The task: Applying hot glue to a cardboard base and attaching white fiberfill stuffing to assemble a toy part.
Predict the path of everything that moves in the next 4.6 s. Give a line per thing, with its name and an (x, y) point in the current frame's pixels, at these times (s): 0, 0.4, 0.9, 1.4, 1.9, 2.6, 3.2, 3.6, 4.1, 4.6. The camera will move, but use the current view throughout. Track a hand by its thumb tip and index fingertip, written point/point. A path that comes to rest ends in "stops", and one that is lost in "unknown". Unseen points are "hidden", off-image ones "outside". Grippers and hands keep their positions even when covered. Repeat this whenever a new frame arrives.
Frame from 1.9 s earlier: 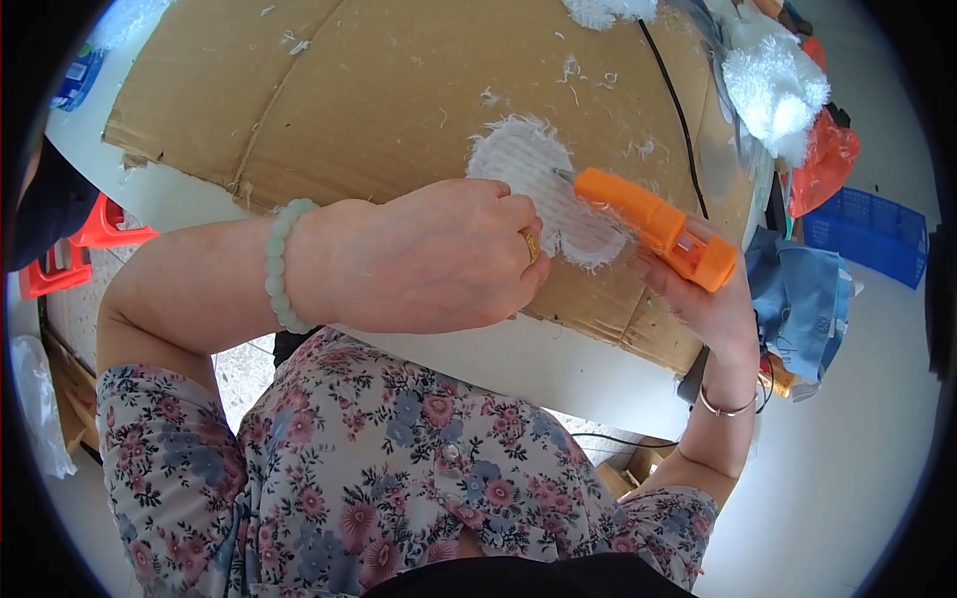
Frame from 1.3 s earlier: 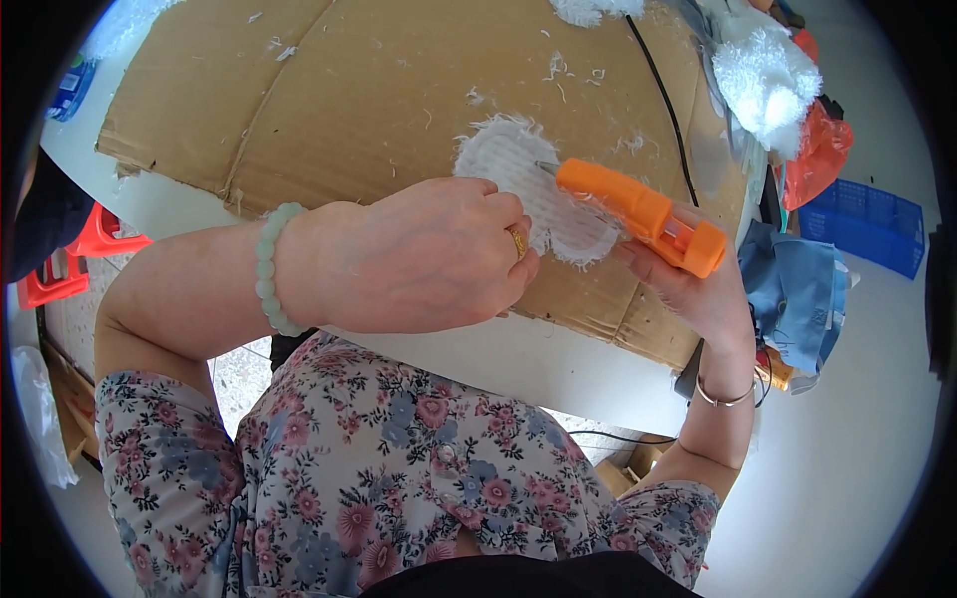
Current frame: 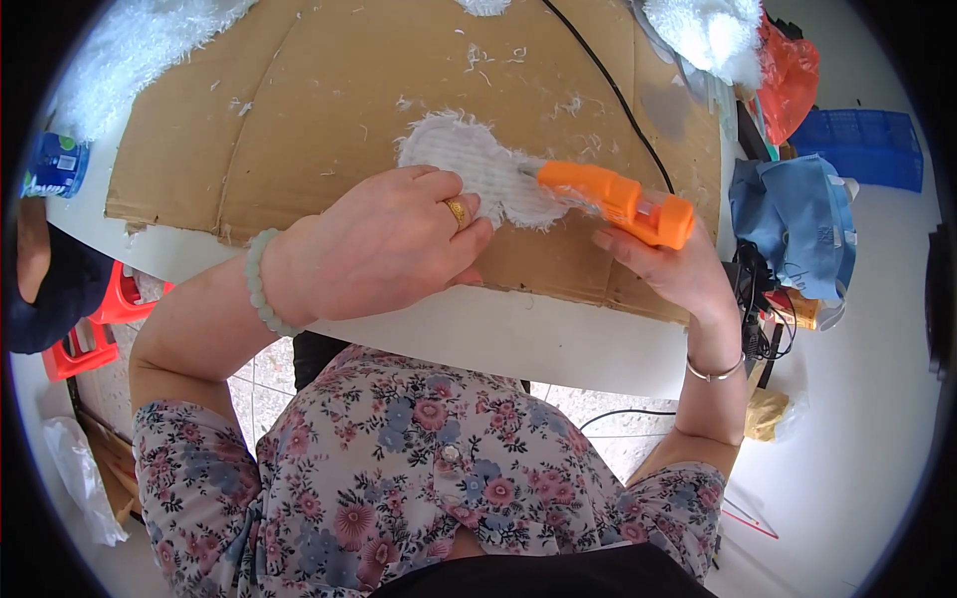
orange hot glue gun: (621, 199) (604, 168) (756, 173) (569, 145) (555, 143) (664, 172) (612, 153) (624, 147) (593, 92) (567, 103)
left hand: (453, 277)/(466, 228) (452, 285)/(475, 232) (455, 277)/(465, 235) (453, 257)/(446, 244) (452, 260)/(447, 246) (449, 248)/(449, 219) (455, 117)/(473, 108) (446, 157)/(465, 150) (445, 169)/(462, 154) (429, 162)/(442, 147)
right hand: (604, 234)/(615, 216) (583, 215)/(608, 197) (702, 194)/(696, 170) (560, 196)/(558, 166) (542, 190)/(565, 178) (653, 176)/(606, 179) (602, 147)/(560, 154) (612, 140)/(571, 143) (573, 98)/(548, 81) (538, 104)/(520, 90)

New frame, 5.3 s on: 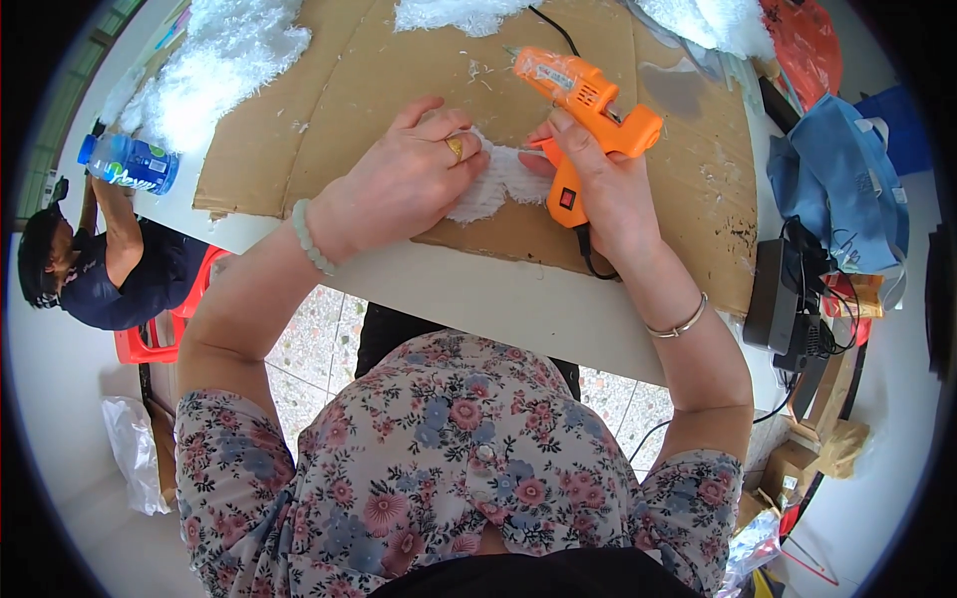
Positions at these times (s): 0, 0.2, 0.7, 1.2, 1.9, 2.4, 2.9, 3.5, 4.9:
orange hot glue gun: (592, 105) (561, 102) (570, 105) (600, 100) (547, 57) (527, 65) (531, 59) (518, 53) (550, 76)
long translucent glue stick: hidden hidden hidden hidden hidden (730, 81) (726, 119) (728, 115) (712, 191)
left hand: (454, 182)/(476, 157) (449, 183)/(473, 164) (440, 138)/(482, 118) (420, 99)/(436, 80) (533, 121)/(545, 95) (517, 119)/(533, 89) (517, 106)/(533, 81) (514, 85)/(532, 76) (551, 133)/(553, 100)
right hand: (561, 113)/(545, 106) (536, 114)/(523, 109) (543, 119)/(528, 116) (569, 111)/(553, 105) (660, 84)/(653, 62) (722, 94)/(729, 99) (722, 177)/(732, 170) (758, 180)/(767, 172) (762, 295)/(778, 271)

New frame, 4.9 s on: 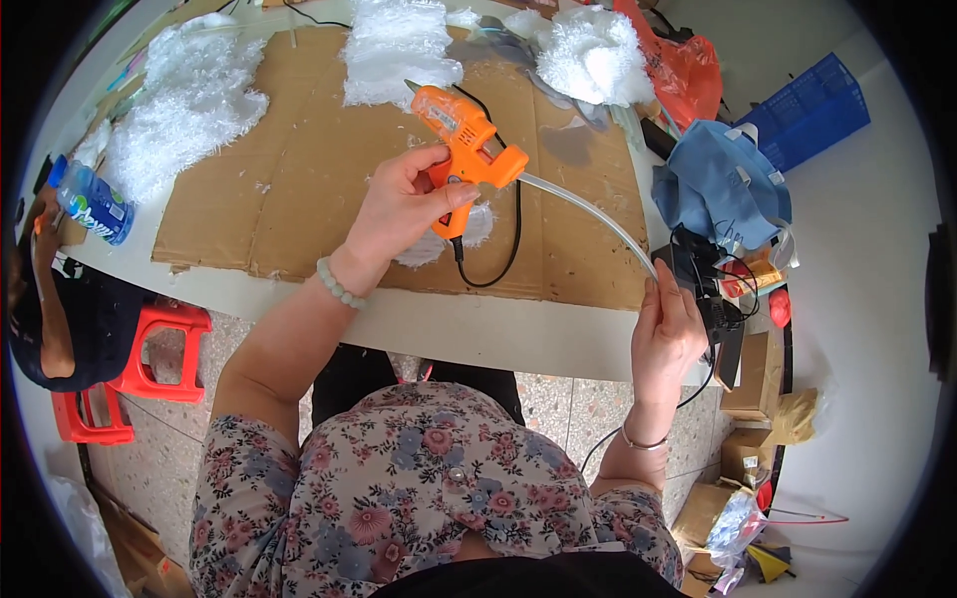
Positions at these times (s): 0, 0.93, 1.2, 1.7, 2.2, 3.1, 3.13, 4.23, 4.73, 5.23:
orange hot glue gun: (471, 142) (494, 183) (500, 184) (510, 170) (560, 217) (465, 197) (464, 197) (454, 196) (468, 217) (562, 201)
long translucent glue stick: (601, 214) (566, 266) (558, 263) (599, 257) (653, 295) (616, 219) (615, 218) (612, 191) (625, 200) (652, 251)
left hand: (473, 187)/(473, 161) (486, 233)/(490, 198) (490, 238)/(494, 204) (507, 223)/(500, 203) (524, 265)/(537, 240) (373, 199)/(377, 202) (373, 199)/(377, 202) (370, 197)/(376, 199) (373, 196)/(378, 196) (393, 220)/(383, 220)
right hand: (655, 284)/(664, 261) (583, 277)/(580, 266) (566, 271)/(541, 285) (559, 296)/(574, 270) (569, 243)/(554, 211) (465, 228)/(467, 217) (464, 225)/(468, 215) (458, 221)/(468, 222) (473, 242)/(479, 234) (574, 211)/(545, 220)

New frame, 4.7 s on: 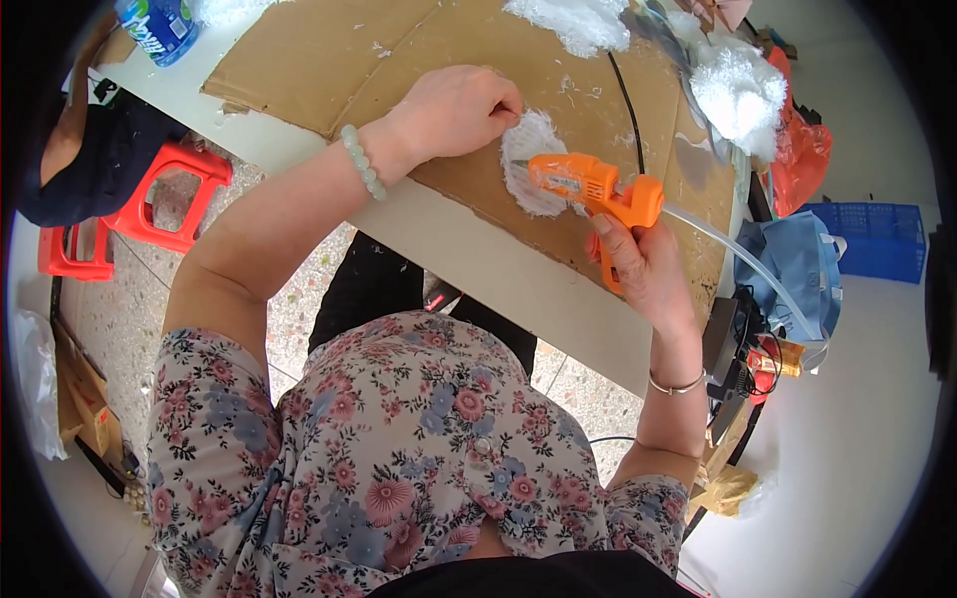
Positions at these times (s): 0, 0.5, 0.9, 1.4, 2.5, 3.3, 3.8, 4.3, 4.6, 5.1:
orange hot glue gun: (600, 187) (691, 222) (689, 250) (681, 229) (671, 227) (578, 166) (582, 187) (590, 199) (588, 203) (621, 219)
long translucent glue stick: (751, 259) (743, 310) (720, 337) (721, 324) (720, 317) (716, 243) (727, 253) (727, 265) (725, 271) (734, 295)
left hand: (503, 115)/(506, 116) (520, 151)/(507, 145) (527, 126)/(541, 109) (504, 111)/(539, 107) (486, 95)/(513, 91) (490, 135)/(482, 134) (493, 134)/(485, 132) (491, 132)/(485, 130) (488, 130)/(482, 128) (510, 138)/(507, 135)
right hand: (599, 216)/(598, 208) (701, 239)/(663, 227) (704, 267)/(664, 244) (694, 254)/(648, 232) (684, 249)/(634, 230) (563, 197)/(558, 199) (572, 221)/(573, 227) (578, 233)/(576, 238) (576, 240)/(577, 245) (604, 254)/(599, 247)

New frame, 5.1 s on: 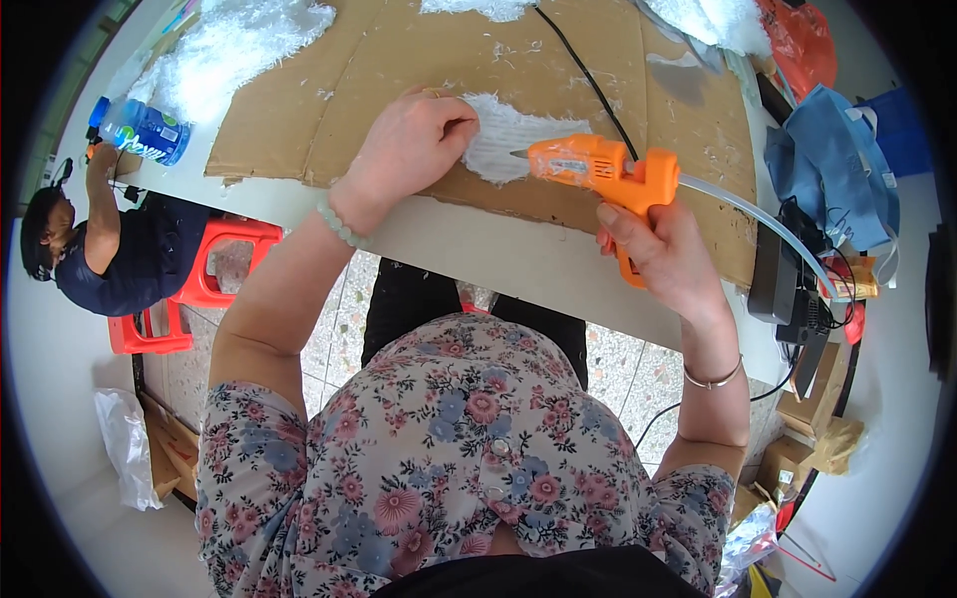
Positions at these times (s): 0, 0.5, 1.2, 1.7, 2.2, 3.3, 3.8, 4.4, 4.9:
orange hot glue gun: (612, 169) (676, 183) (604, 178) (610, 185) (597, 193) (589, 186) (645, 199) (646, 192) (629, 201)
long translucent glue stick: (770, 221) (762, 266) (754, 260) (763, 264) (760, 258) (762, 242) (785, 281) (784, 270) (775, 262)
left hand: (470, 126)/(469, 124) (460, 122)/(459, 118) (467, 128)/(491, 127) (469, 124)/(492, 126) (473, 120)/(495, 123) (479, 117)/(504, 123) stops
right hand: (602, 214)/(600, 208) (667, 212)/(635, 193) (593, 223)/(599, 217) (602, 230)/(609, 220) (595, 236)/(602, 218) (592, 231)/(596, 215) (638, 243)/(628, 224) (636, 236)/(637, 210) (621, 244)/(624, 222)

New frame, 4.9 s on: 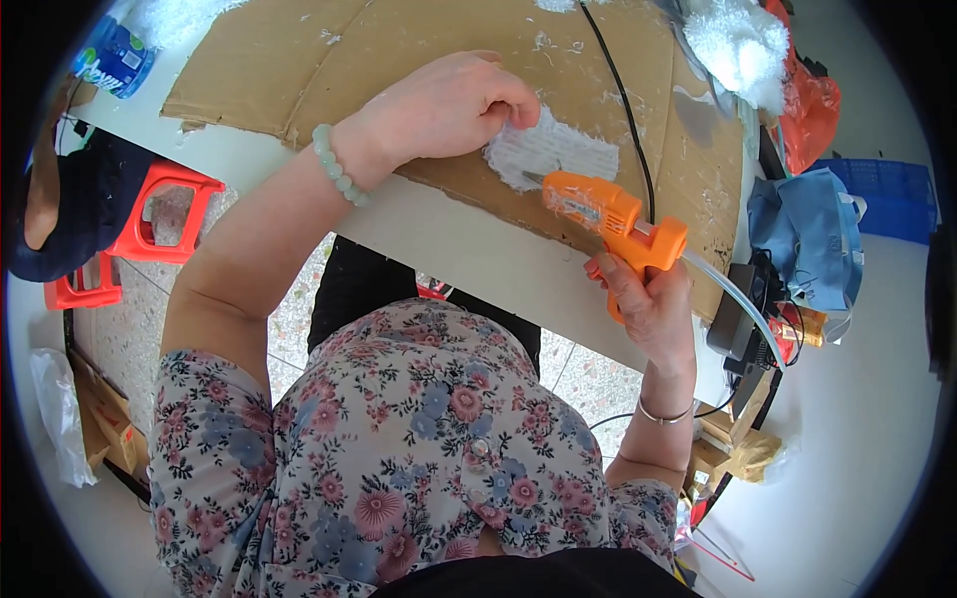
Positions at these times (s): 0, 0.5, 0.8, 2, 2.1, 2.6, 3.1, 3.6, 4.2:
orange hot glue gun: (621, 218) (595, 190) (600, 184) (633, 110) (629, 107) (618, 96) stops
white furry fabric piece: (547, 151) (547, 151) (547, 151) (547, 151) (547, 151) (534, 127) (535, 133) (514, 122) (514, 122)
long translucent glue stick: (745, 302) (742, 275) (744, 273) (687, 225) (685, 228) (681, 227) (677, 228) (688, 220) (689, 220)
left hand: (499, 107)/(520, 119) (500, 108)/(523, 116) (502, 107)/(523, 115) (467, 132)/(481, 114) (479, 160)/(498, 144) (475, 117)/(477, 110) (477, 131)/(480, 127) (471, 71)/(461, 61) (474, 94)/(480, 78)
right hand: (607, 258)/(610, 236) (586, 239)/(592, 221) (593, 231)/(597, 214) (631, 113)/(606, 100) (622, 111)/(596, 99) (608, 100)/(586, 89) (601, 109)/(581, 98) stops

